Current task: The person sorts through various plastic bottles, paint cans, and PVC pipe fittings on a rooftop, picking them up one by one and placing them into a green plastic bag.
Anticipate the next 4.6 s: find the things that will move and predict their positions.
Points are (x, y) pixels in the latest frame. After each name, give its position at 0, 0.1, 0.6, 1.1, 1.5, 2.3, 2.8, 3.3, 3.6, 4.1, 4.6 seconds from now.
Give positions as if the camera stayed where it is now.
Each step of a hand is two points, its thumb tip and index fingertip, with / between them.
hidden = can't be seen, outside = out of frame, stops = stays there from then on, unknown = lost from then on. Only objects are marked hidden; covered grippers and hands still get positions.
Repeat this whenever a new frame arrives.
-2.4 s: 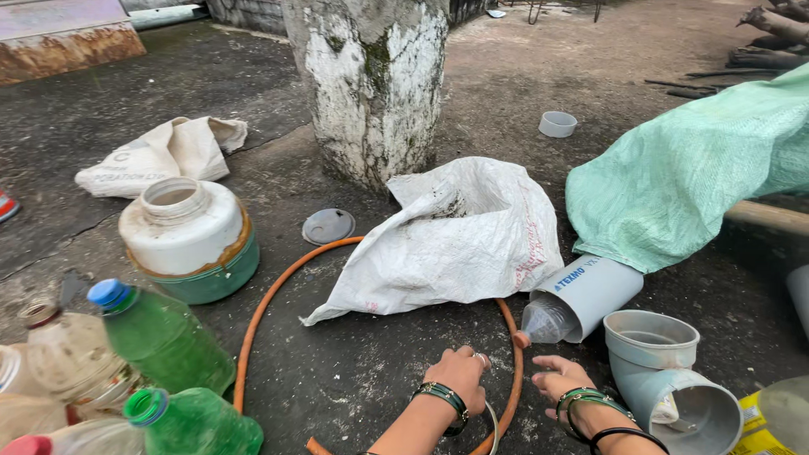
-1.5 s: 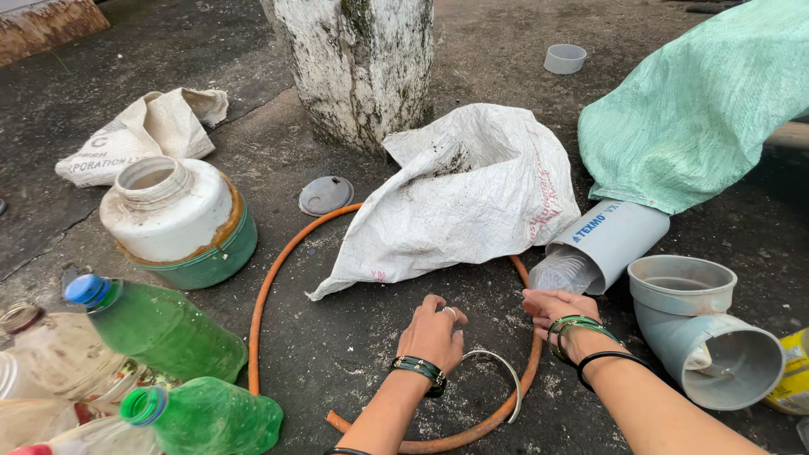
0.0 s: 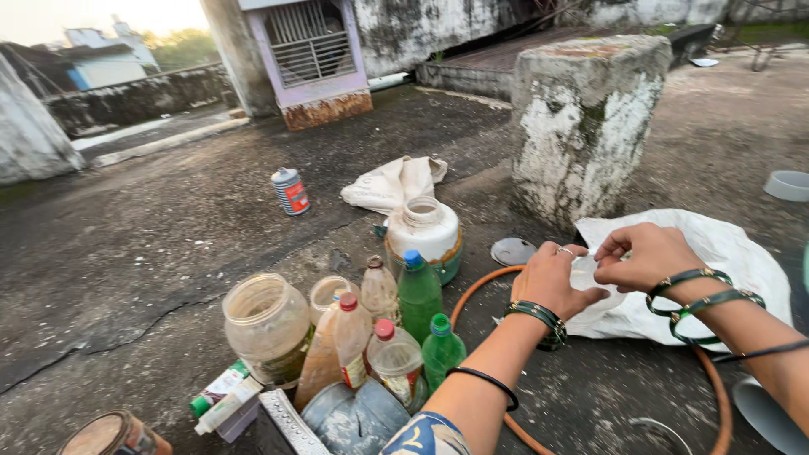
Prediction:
clear plastic bottle with orange cap: (594, 288) (579, 277) (497, 306) (477, 330) (475, 334) (476, 320) stops
thin curved grey strip: (665, 430) (665, 430) (665, 430) (665, 430) (665, 430) (665, 430) (665, 430) (665, 430) (665, 430) (664, 420) (621, 340)
left hand: (607, 298)/(584, 253) (600, 294)/(575, 251) (510, 271)/(494, 257) (479, 286)/(468, 280) (478, 293)/(462, 282) (502, 271)/(494, 255) (592, 306)/(589, 286) (658, 353)/(663, 334) (655, 368)/(650, 352) (633, 385)/(630, 370) (606, 349)/(602, 337)
right hand: (599, 276)/(604, 267) (588, 273)/(591, 260) (517, 277)/(518, 243) (510, 308)/(507, 273) (516, 315)/(510, 278) (536, 316)/(532, 278) (618, 334)/(617, 299) (777, 453)/(773, 422) (753, 437)/(755, 425) (682, 453)/(677, 445) (653, 360)/(630, 349)

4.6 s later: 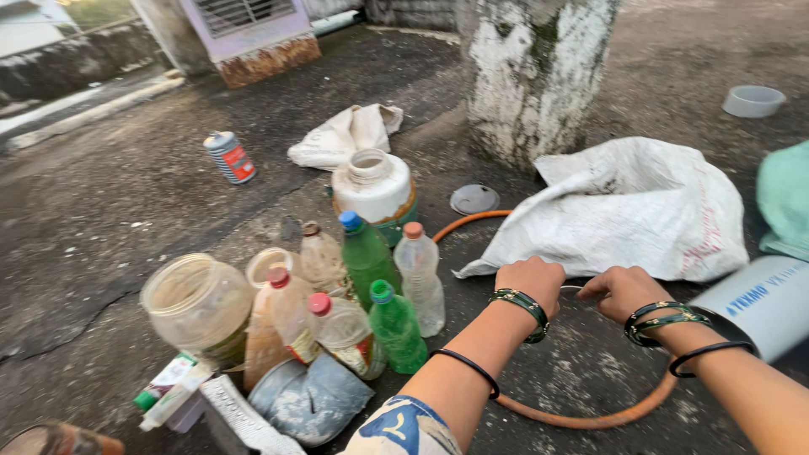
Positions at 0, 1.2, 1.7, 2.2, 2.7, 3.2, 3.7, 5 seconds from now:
grey Texmo PVC pipe piece: (755, 307) (755, 307) (755, 307) (755, 307) (755, 307) (755, 307) (755, 307) (733, 299)
thin curved grey strip: (571, 288) (356, 271) hidden hidden hidden hidden hidden hidden
left hand: (553, 301)/(549, 288) (321, 261)/(307, 246) (323, 256)/(319, 244) (398, 234)/(394, 237) (494, 259)/(483, 262) (595, 299)/(576, 300) (603, 307)/(589, 309) (577, 299)/(564, 302)
right hand: (606, 305)/(583, 295) (432, 270)/(435, 237) (436, 274)/(438, 241) (449, 272)/(451, 242) (536, 279)/(535, 253) (689, 320)/(689, 325) (769, 318)/(756, 334) (742, 293)/(755, 297)

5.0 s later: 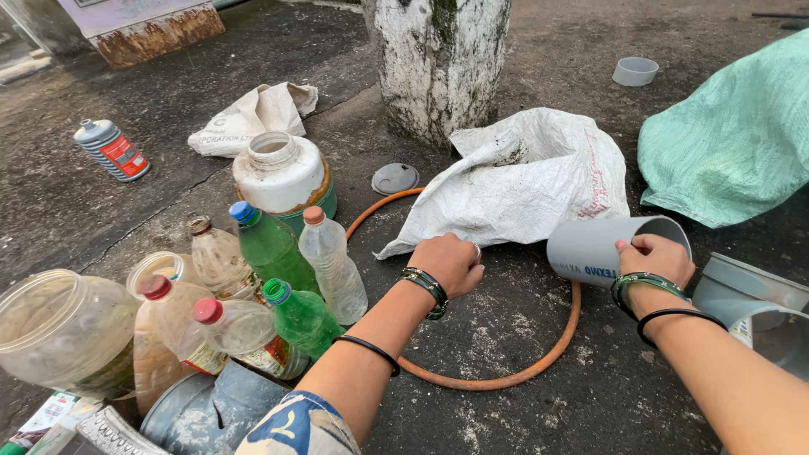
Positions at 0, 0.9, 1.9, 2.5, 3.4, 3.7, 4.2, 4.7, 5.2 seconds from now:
grey Texmo PVC pipe piece: (613, 250) (356, 205) (217, 191) (290, 254) (303, 309) stops
left hand: (476, 268)/(466, 271) (360, 215)/(328, 164) (249, 195)/(204, 164) (303, 252)/(283, 234) (305, 261)/(310, 251) (346, 231)/(343, 233) (446, 304)/(476, 233) (423, 343)/(433, 333) (454, 381)/(459, 379)
right hand: (621, 244)/(631, 246) (376, 173)/(367, 159) (329, 197)/(324, 143) (354, 255)/(343, 208) (376, 272)/(366, 243) (391, 255)/(391, 239) (462, 206)/(452, 229) (490, 312)/(500, 299) (530, 343)/(531, 324)

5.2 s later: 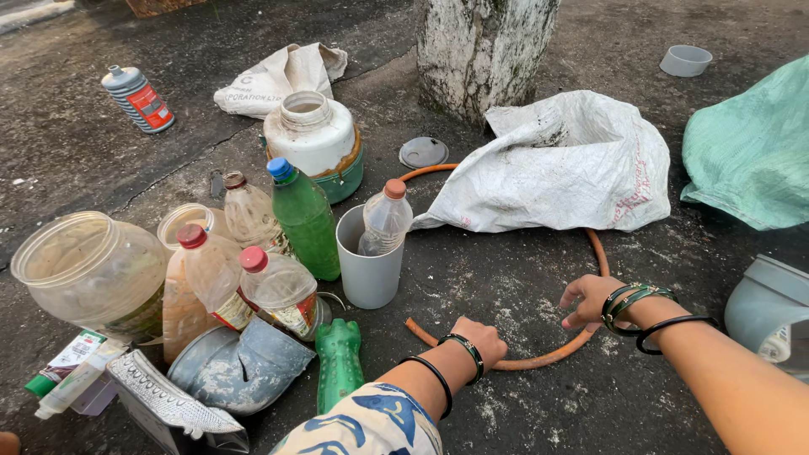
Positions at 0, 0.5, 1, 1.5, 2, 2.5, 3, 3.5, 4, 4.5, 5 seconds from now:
orange rubber hose: (554, 356) (551, 356) (568, 316) (593, 240) (599, 98) outside outside (643, 21) outside outside outside
left hand: (486, 358)/(489, 357) (492, 364)/(495, 366) (530, 326)/(508, 319) (534, 258)/(503, 253) (548, 116)/(534, 119) (573, 5)/(529, 57) (532, 31)/(508, 66) (588, 61)/(566, 62) outside/(503, 9) outside/(460, 33) outside
right hand: (567, 327)/(567, 308) (564, 328)/(563, 310) (594, 314)/(589, 300) (636, 246)/(640, 233) (588, 130)/(590, 103) (681, 110)/(677, 113) (761, 22)/(758, 43) (633, 57)/(645, 38) (657, 87)/(670, 104) (721, 21)/(703, 57) (601, 33)/(616, 41)

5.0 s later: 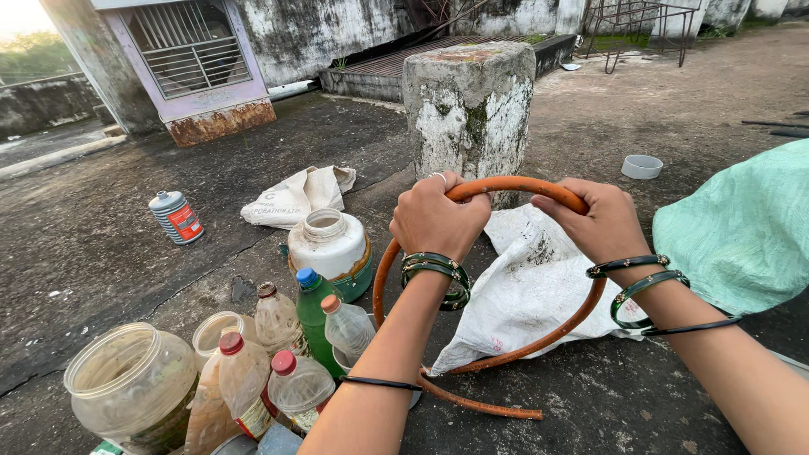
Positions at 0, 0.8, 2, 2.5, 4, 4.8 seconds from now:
orange rubber hose: (512, 183) (552, 101) (343, 88) (305, 161) (330, 322) (330, 322)
left hand: (476, 194)/(467, 190) (436, 172)/(435, 200) (239, 170)/(237, 201) (214, 238)/(211, 255) (224, 285)/(217, 275) (440, 269)/(447, 266)
right hand: (536, 204)/(549, 206) (637, 179)/(633, 214) (451, 202)/(439, 203) (394, 253)/(399, 229) (380, 311)/(380, 276) (536, 309)/(541, 286)

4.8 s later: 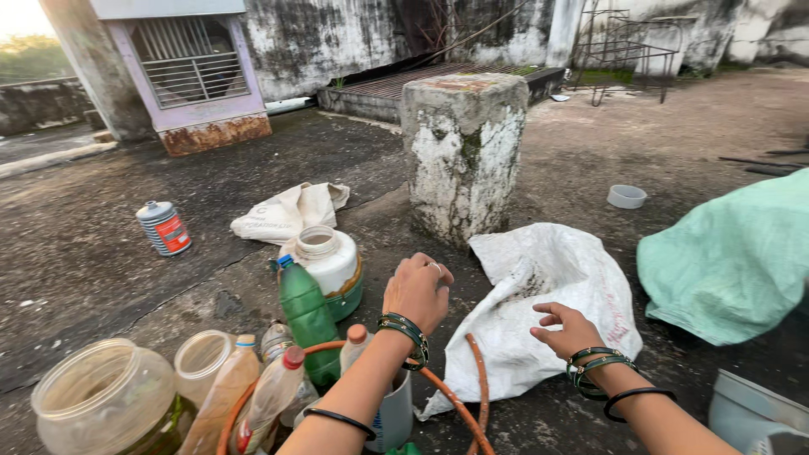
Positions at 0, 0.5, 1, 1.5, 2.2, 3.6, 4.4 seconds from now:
white woven sack: (544, 303) (554, 305) (546, 307) (548, 292) (543, 310) (576, 310) (576, 310)
left hand: (441, 288)/(447, 285) (498, 354)/(487, 345) (466, 371)/(459, 367) (474, 327)/(478, 319) (473, 352)/(468, 349) (533, 360)/(530, 349) (633, 324)/(635, 320)
right hand: (532, 331)/(537, 309) (602, 366)/(606, 351) (588, 370)/(589, 358) (562, 344)/(565, 332) (592, 356)/(596, 347) (597, 356)/(603, 347) (685, 338)/(703, 330)

